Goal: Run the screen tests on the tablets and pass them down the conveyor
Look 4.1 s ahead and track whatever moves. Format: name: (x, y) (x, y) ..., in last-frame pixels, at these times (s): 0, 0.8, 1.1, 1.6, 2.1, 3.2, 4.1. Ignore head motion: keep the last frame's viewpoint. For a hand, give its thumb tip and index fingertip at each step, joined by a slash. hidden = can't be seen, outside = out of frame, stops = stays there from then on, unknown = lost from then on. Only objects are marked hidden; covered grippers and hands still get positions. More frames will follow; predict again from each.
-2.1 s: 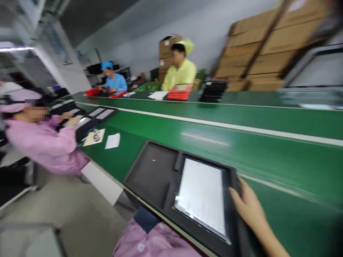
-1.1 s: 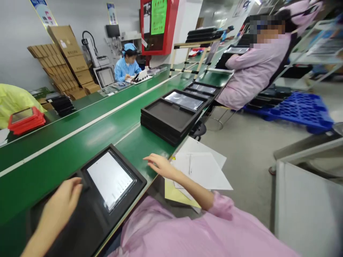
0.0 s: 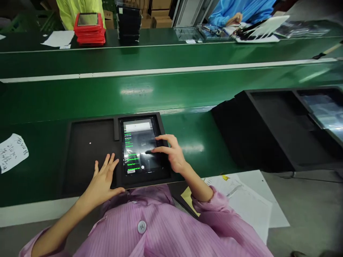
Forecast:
left hand: (123, 183)/(117, 158) (133, 165)/(125, 145) (133, 164)/(125, 145) (134, 165)/(125, 145) (133, 165)/(124, 145) (131, 162)/(123, 145) (129, 166)/(122, 144)
right hand: (172, 157)/(151, 151) (146, 149)/(139, 144) (164, 138)/(150, 136) (144, 149)/(137, 140) (146, 125)/(144, 120) (152, 117)/(152, 120) (147, 127)/(146, 124)

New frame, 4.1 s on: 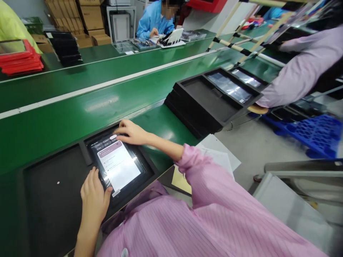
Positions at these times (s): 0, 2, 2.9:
right hand: (115, 139)/(115, 136) (134, 143)/(125, 136) (125, 149)/(122, 153)

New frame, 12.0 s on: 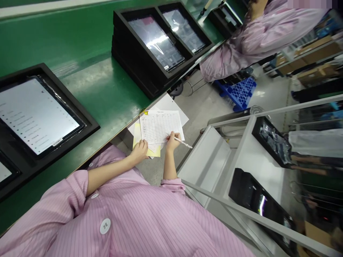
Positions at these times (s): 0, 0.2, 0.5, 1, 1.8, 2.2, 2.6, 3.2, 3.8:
black foam tray with two tablets: (13, 143) (13, 143) (13, 143) (13, 143) (13, 143) (13, 143) (10, 139) (23, 154) (23, 153)
white pen: (182, 142) (176, 136) (171, 133) (175, 131) (154, 116) stops
left hand: (148, 156)/(147, 143) (147, 156)/(148, 143) (147, 156)/(147, 144) (100, 155)/(104, 144) outside outside outside outside outside
right hand: (171, 130)/(170, 136) (164, 129)/(168, 134) (160, 129)/(164, 134) (165, 122)/(167, 124) (73, 117)/(44, 111) (61, 111)/(48, 103) (55, 125)/(47, 113) (80, 119)/(76, 100) (65, 143)/(57, 132)

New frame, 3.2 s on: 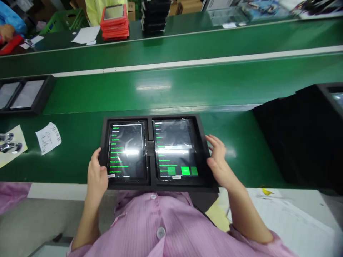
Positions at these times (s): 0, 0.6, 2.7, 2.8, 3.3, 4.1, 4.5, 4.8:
left hand: (105, 167)/(101, 148) (115, 165)/(114, 148) unknown
right hand: (204, 157)/(203, 135) (174, 162)/(170, 148) unknown

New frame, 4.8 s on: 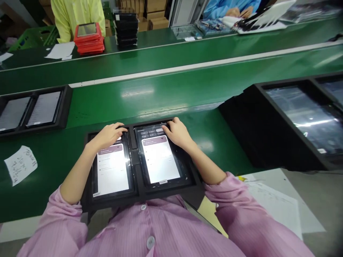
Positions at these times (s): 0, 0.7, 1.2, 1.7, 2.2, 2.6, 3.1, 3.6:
left hand: (124, 131)/(127, 131) (113, 134)/(118, 129) (119, 129)/(121, 124) (120, 159)/(127, 129) (125, 157)/(127, 144) (126, 151)/(126, 144) (117, 139)/(122, 134) (103, 147)/(104, 130)
right hand: (162, 125)/(166, 127) (153, 127)/(163, 122) (162, 131)/(165, 118) (176, 147)/(167, 149) (179, 140)/(173, 137) (179, 142)/(172, 135) (180, 141)/(172, 133) (151, 170)/(144, 163)

